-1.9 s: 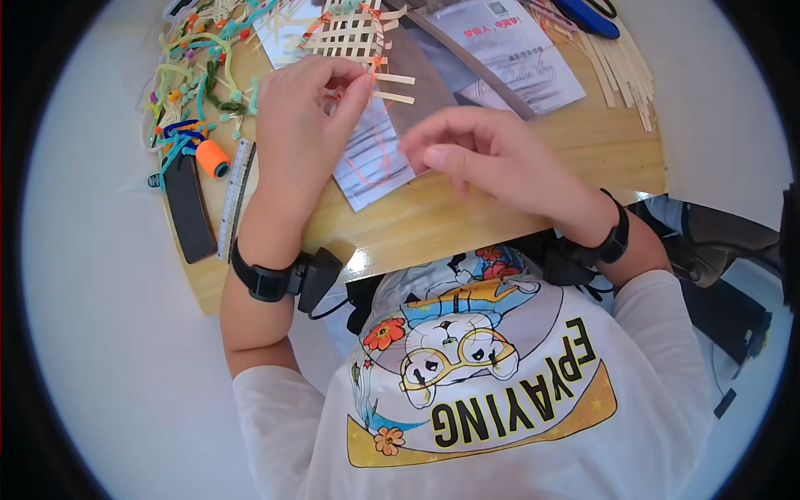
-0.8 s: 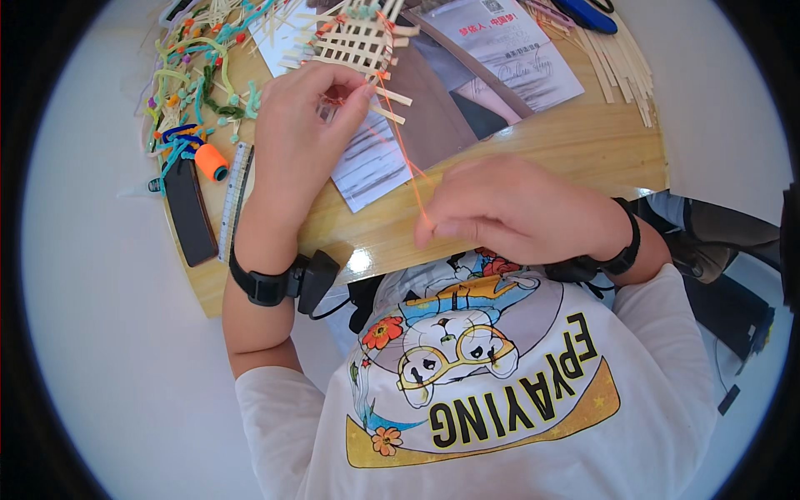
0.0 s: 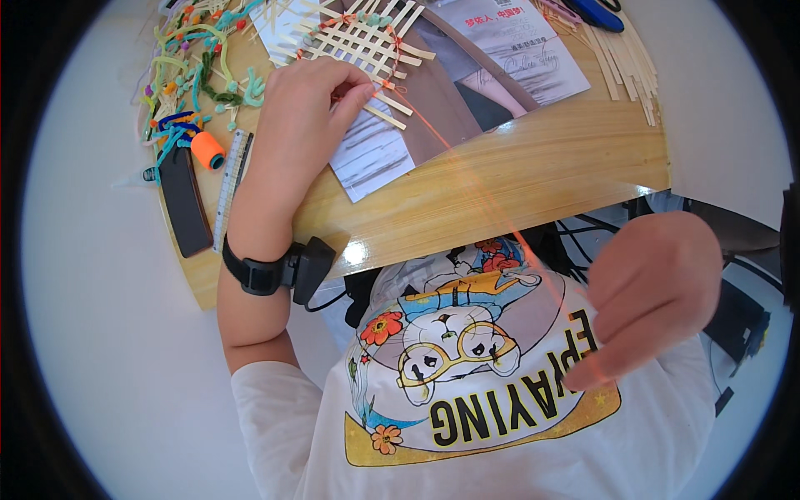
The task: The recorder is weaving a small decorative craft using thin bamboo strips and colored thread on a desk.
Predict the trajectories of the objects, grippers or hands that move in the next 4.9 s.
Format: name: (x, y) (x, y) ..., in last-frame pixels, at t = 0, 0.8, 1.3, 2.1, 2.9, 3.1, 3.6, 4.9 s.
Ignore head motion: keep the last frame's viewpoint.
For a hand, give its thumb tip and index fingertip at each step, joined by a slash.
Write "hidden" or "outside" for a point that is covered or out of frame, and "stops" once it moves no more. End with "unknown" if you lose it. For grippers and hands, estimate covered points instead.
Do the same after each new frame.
woven bamboo lattice: (355, 50) (334, 34) (348, 35) (374, 34) (383, 31) (398, 27) (354, 18) (269, 13)
orange thread with needle: (485, 200) (535, 62) (432, 92) (410, 53) (394, 66) (408, 52) (389, 50) (402, 79)
left hand: (370, 91)/(360, 86) (345, 68)/(333, 64) (350, 77)/(337, 78) (360, 82)/(350, 78) (376, 89)/(369, 72) (412, 117)/(381, 31) (296, 49)/(287, 29) (210, 40)/(209, 31)
right hand: (600, 378)/(574, 375) (723, 149)/(703, 148) (471, 82)/(457, 62) (418, 48)/(402, 58) (403, 68)/(393, 101) (415, 52)/(394, 80) (438, 63)/(420, 84) (556, 31)/(536, 24)

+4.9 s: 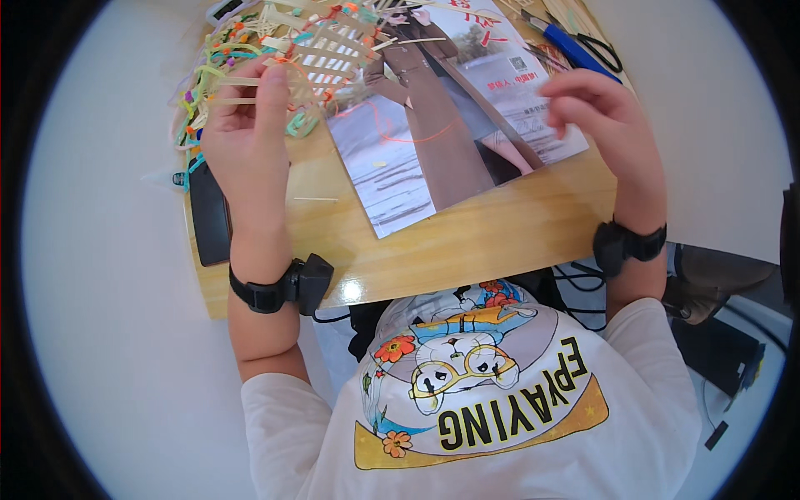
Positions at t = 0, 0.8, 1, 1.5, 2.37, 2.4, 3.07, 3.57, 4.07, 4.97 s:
woven bamboo lattice: (328, 57) (325, 54) (327, 49) (318, 55) (327, 59) (328, 59) (332, 60) (333, 62) (340, 63) (364, 62)
orange thread with needle: (431, 135) (443, 97) (460, 41) (501, 20) (453, 108) (454, 109) (450, 112) (451, 113) (487, 140) (393, 215)
left hand: (275, 70)/(271, 60) (283, 75)/(279, 63) (279, 72)/(276, 62) (269, 70)/(265, 63) (273, 76)/(270, 66) (273, 75)/(271, 66) (278, 74)/(272, 64) (280, 76)/(276, 66) (287, 92)/(281, 81) (316, 102)/(306, 86)
right hand: (563, 102)/(547, 94) (594, 42)/(581, 42) (642, 49)/(640, 46) (676, 61)/(675, 50) (536, 106)/(492, 67) (535, 113)/(489, 69) (510, 107)/(492, 92) (509, 105)/(492, 84) (579, 283)/(527, 277) (482, 325)/(451, 325)

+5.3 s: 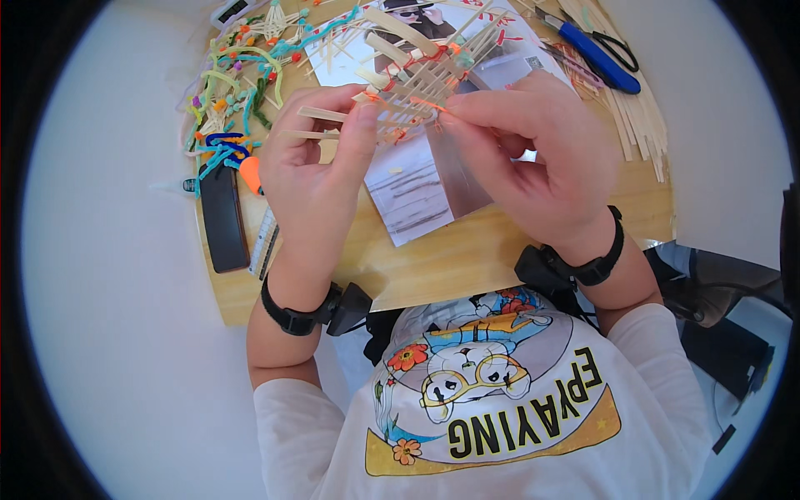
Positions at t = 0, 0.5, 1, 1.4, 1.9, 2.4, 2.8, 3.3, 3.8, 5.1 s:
woven bamboo lattice: (415, 82) (426, 83) (397, 64) (375, 53) (395, 54) (368, 83) (379, 79) (374, 92) (380, 91) (369, 98)
orange thread with needle: (428, 105) (417, 110) (426, 103) (427, 104) (430, 100) (407, 127) (408, 126) (438, 126) (418, 125) (552, 119)
left hand: (368, 112)/(359, 99) (382, 120)/(365, 110) (398, 129)/(394, 113) (382, 127)/(397, 115) (400, 140)/(408, 100) (396, 127)/(397, 117) (401, 124)/(393, 116) (390, 110)/(381, 107) (414, 132)/(403, 125) (394, 126)/(385, 120)
right hand: (456, 117)/(453, 112) (439, 125)/(440, 118) (440, 100)/(427, 110) (453, 105)/(435, 128) (440, 82)/(443, 107) (411, 119)/(418, 138) (422, 102)/(428, 126) (484, 108)/(477, 74) (426, 139)/(417, 135) (760, 203)/(750, 189)

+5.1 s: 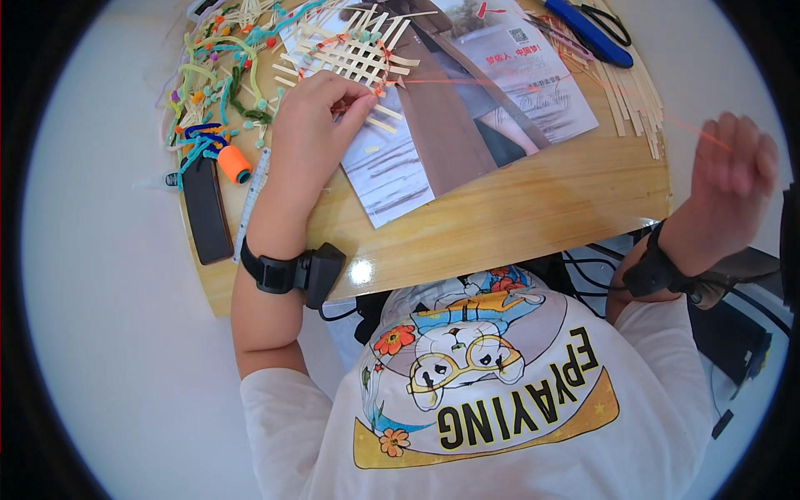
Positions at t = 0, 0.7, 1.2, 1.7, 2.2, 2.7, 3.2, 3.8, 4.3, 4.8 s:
woven bamboo lattice: (345, 75) (342, 72) (343, 67) (337, 70) (373, 56) (395, 54) (398, 56) (400, 69) (357, 54) (370, 52)
orange thread with needle: (538, 87) (530, 130) (523, 132) (515, 133) (451, 104) (463, 139) (457, 143) (414, 124) (421, 122) (397, 80)
left hand: (372, 102)/(363, 97) (371, 98)/(365, 92) (366, 98)/(360, 87) (360, 111)/(356, 95) (385, 112)/(376, 96) (416, 135)/(402, 86) (401, 117)/(393, 78) (379, 112)/(381, 82) (285, 73)/(273, 62) (308, 71)/(296, 65)
right hand: (766, 183)/(755, 167) (737, 232)/(732, 235) (705, 187)/(696, 184) (668, 149)/(653, 136) (452, 83)/(438, 79) (417, 89)/(419, 110) (420, 105)/(417, 118) (420, 124)/(423, 128) (450, 98)/(428, 100) (404, 84)/(386, 92)

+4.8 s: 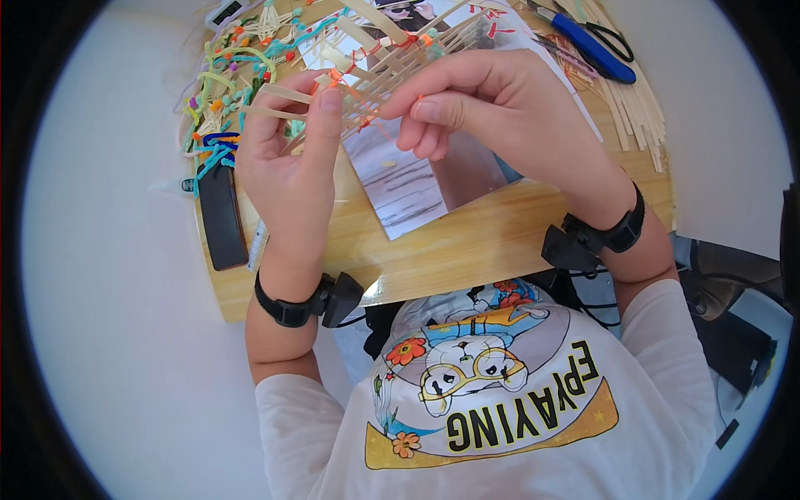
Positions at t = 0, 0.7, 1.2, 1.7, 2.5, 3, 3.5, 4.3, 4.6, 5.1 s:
woven bamboo lattice: (388, 77) (394, 85) (395, 82) (395, 83) (395, 85) (401, 82) (409, 82) (377, 57) (377, 62) (362, 95)
orange thread with needle: (412, 105) (428, 256) (434, 266) (418, 251) (435, 248) (409, 119) (402, 120) (409, 126) (430, 155) (398, 118)
left hand: (330, 93)/(318, 87) (345, 113)/(329, 116) (345, 108)/(330, 112) (340, 119)/(324, 118) (342, 115)/(330, 109) (362, 108)/(347, 92) (376, 114)/(360, 96) (361, 128)/(387, 116) (389, 138)/(407, 111) (382, 129)/(392, 110)
right hand: (420, 110)/(403, 117) outside (526, 493)/(462, 485) (495, 363)/(425, 367) (560, 447)/(511, 475) (422, 104)/(408, 111) (421, 116)/(402, 123) (435, 117)/(408, 119) (436, 101)/(420, 104) (415, 122)/(402, 118)

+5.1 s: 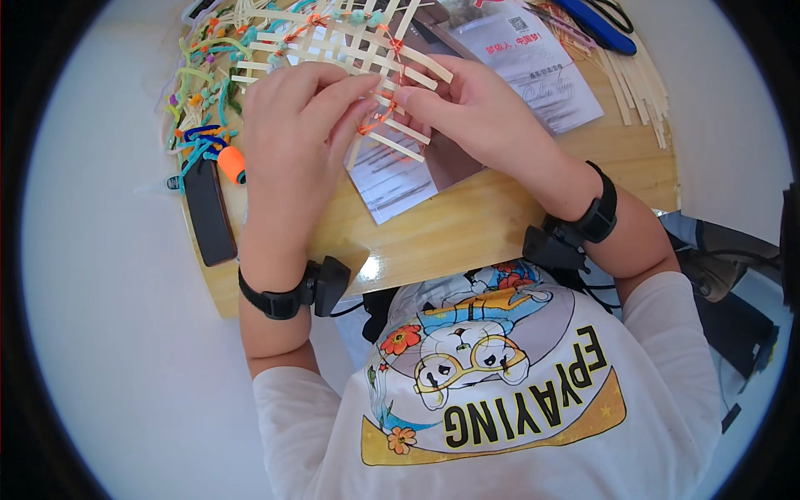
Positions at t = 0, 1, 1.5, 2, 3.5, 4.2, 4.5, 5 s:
woven bamboo lattice: (338, 70) (340, 106) (343, 107) (347, 107) (352, 63) (337, 43) (326, 40) (327, 42)
orange thread with needle: (379, 92) (400, 102) (400, 45) (442, 43) (551, 72) (473, 120) (431, 122) (391, 98)
left hand: (362, 105)/(370, 84) (337, 85)/(328, 79) (369, 102)/(353, 94) (386, 122)/(373, 115) (378, 99)/(366, 95) (308, 71)/(313, 61) (358, 96)/(343, 88) (368, 93)/(356, 86)
right hand: (397, 94)/(384, 92) (426, 61)/(415, 59) (407, 35)/(394, 46) outside unknown

